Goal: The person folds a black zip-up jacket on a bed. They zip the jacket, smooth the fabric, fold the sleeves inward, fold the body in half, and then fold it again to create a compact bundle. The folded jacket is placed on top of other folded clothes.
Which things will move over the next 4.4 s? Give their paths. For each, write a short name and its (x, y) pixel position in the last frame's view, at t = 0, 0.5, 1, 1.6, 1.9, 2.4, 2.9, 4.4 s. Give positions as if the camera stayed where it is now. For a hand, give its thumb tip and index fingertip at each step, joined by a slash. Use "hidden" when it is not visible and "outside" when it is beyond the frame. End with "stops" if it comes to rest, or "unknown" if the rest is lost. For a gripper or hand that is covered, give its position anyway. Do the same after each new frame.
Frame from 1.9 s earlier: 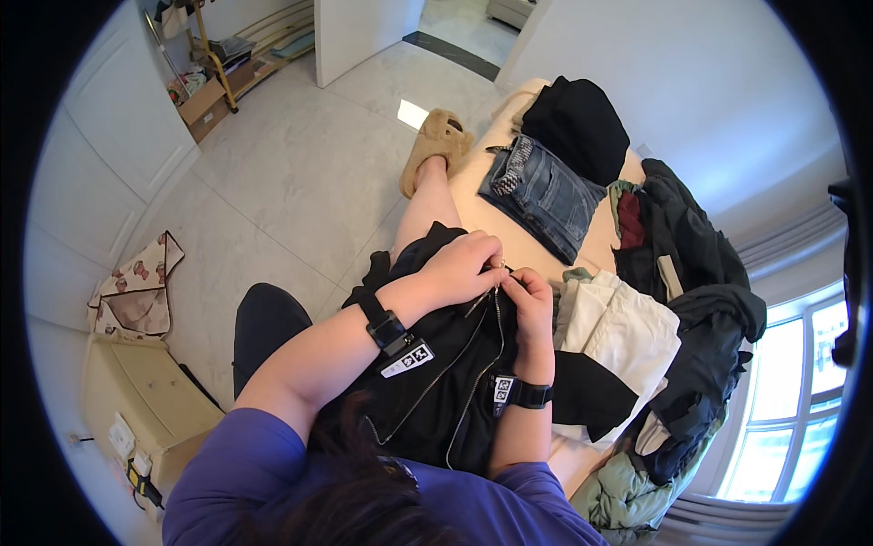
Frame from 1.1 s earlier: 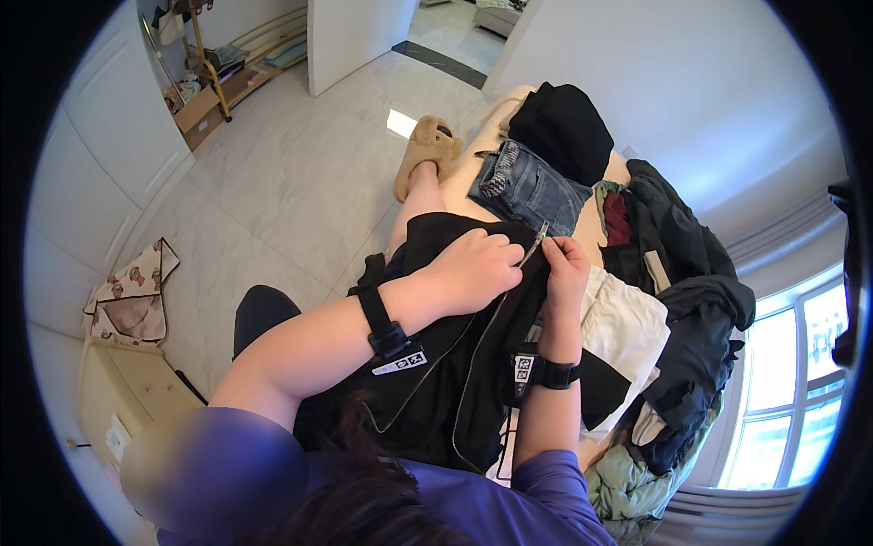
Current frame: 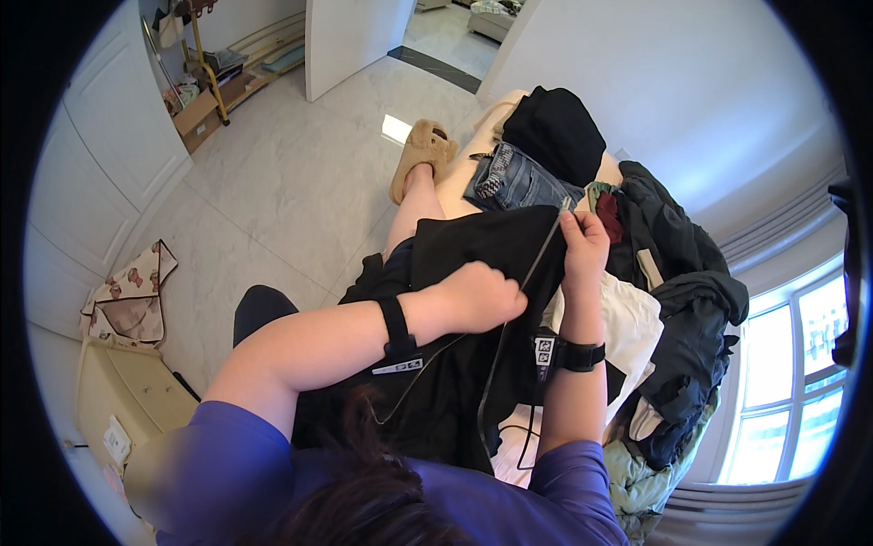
black zip-up hooded jacket: (471, 348) (475, 353) (479, 355) (473, 333) (468, 325) (473, 314) (460, 318) (449, 340)
left hand: (505, 305)/(501, 301) (503, 302)/(501, 299) (516, 298)/(514, 296) (499, 279)/(503, 275) (484, 269)/(488, 268) (488, 253)/(497, 254) (479, 254)/(477, 253) (469, 279)/(464, 280)
right hand: (564, 213)/(563, 219) (584, 195)/(581, 203) (588, 183)/(585, 192) (567, 164)/(571, 172) (552, 166)/(555, 174) (553, 166)/(555, 173) (535, 202)/(552, 207) (466, 308)/(464, 280)

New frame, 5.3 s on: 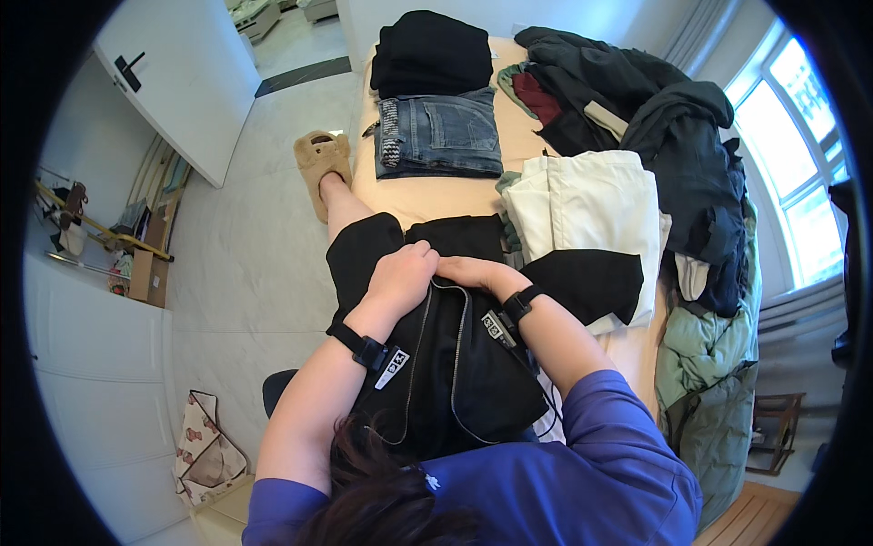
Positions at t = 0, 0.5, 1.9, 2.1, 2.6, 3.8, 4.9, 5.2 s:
black zip-up hooded jacket: (441, 334) (433, 337) (429, 337) (431, 336) (428, 337) (447, 318) (435, 382) (399, 332)
left hand: (426, 266)/(426, 265) (424, 284)/(426, 282) (424, 281)/(418, 268) (418, 282)/(414, 275) (424, 275)/(419, 273) (453, 351)/(441, 347) (437, 343)/(425, 344) (442, 376)/(430, 374)
right hand: (429, 268)/(419, 269) (409, 268)/(409, 247) (414, 290)/(406, 254) (415, 291)/(406, 255) (412, 282)/(405, 259) (408, 278)/(412, 249) (436, 332)/(420, 301) (435, 340)/(415, 303)

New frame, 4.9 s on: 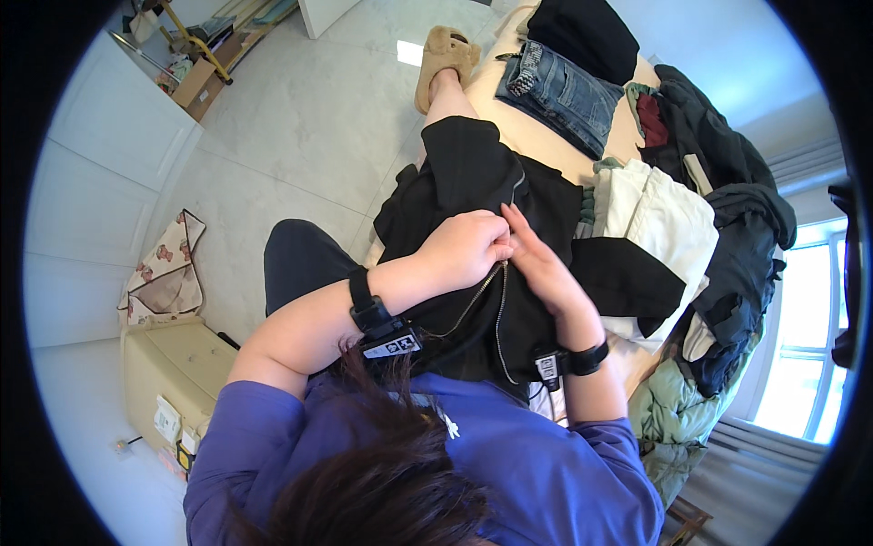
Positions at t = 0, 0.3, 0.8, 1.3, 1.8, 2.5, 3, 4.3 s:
black zip-up hooded jacket: (480, 289) (475, 224) (468, 229) (467, 240) (470, 220) (476, 199) (479, 213) (484, 234)
left hand: (508, 252)/(496, 248) (500, 283)/(489, 276) (485, 307)/(473, 305) (483, 332)/(472, 328) (510, 300)/(502, 293) (494, 271)/(484, 263) (492, 290)/(483, 286) (488, 303)/(477, 300)
right hand: (508, 243)/(503, 210) (497, 252)/(498, 209) (491, 251)/(496, 208) (491, 253)/(494, 211) (501, 233)/(521, 235) (522, 185)/(536, 188) (506, 197)/(520, 197) (486, 288)/(497, 283)

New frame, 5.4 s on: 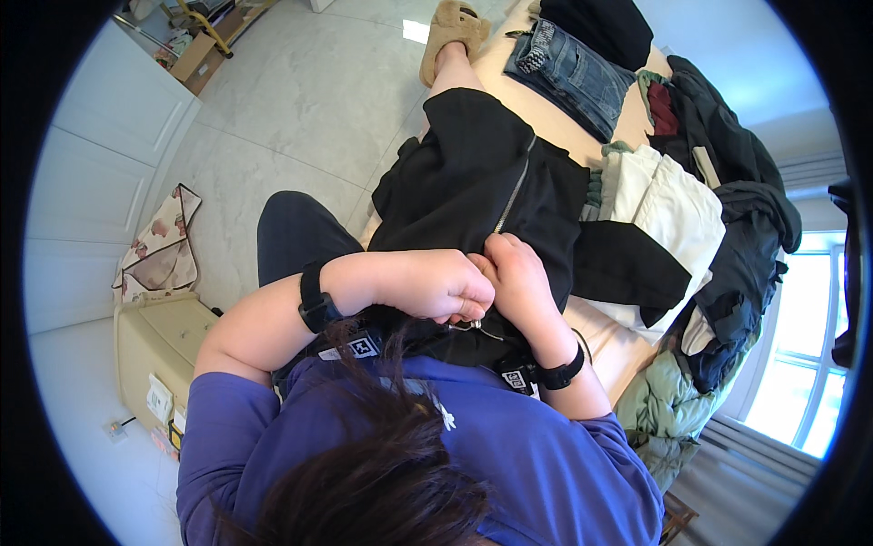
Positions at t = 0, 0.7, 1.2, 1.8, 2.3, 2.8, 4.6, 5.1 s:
black zip-up hooded jacket: (484, 221) (484, 217) (485, 222) (489, 238) (485, 243) (486, 233) hidden (487, 232)
left hand: (480, 315)/(461, 317) (459, 294)/(447, 297) (461, 322)/(449, 314) (391, 316)/(389, 298) (404, 208)/(399, 195) (330, 241)/(316, 246) unknown
right hand: (473, 259)/(491, 258) (474, 252)/(493, 257) (468, 283)/(495, 269) (495, 357)/(514, 346) (571, 329)/(581, 324) (603, 311)/(601, 308) unknown

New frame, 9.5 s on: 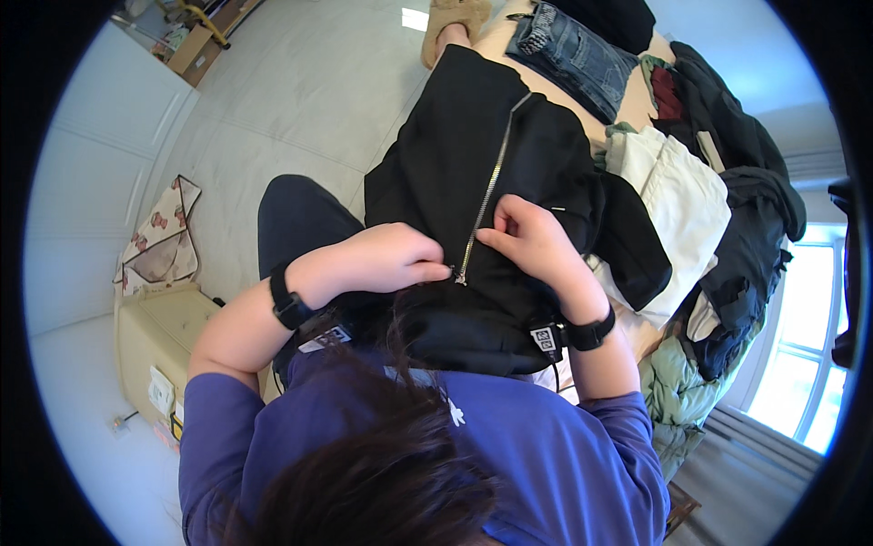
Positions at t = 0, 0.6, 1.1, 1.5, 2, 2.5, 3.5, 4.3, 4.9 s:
black zip-up hooded jacket: (477, 212) (490, 210) (498, 220) (504, 238) (494, 201) (495, 189) (498, 216) (507, 185) (518, 189)
left hand: (433, 285)/(420, 280) (335, 291)/(327, 279) (338, 281)/(327, 279) (293, 273)/(355, 233) (430, 228)/(428, 210) (419, 152)/(417, 153) (382, 326)/(398, 287) (472, 119)/(461, 108) (470, 253)/(513, 193)
right hand: (488, 244)/(511, 238) (565, 359)/(569, 345) (631, 360)/(636, 342) (656, 400)/(639, 405) (587, 239)/(573, 221) (597, 202)/(587, 202) (580, 414)/(592, 398) (574, 254)/(560, 264) (599, 220)/(572, 221)

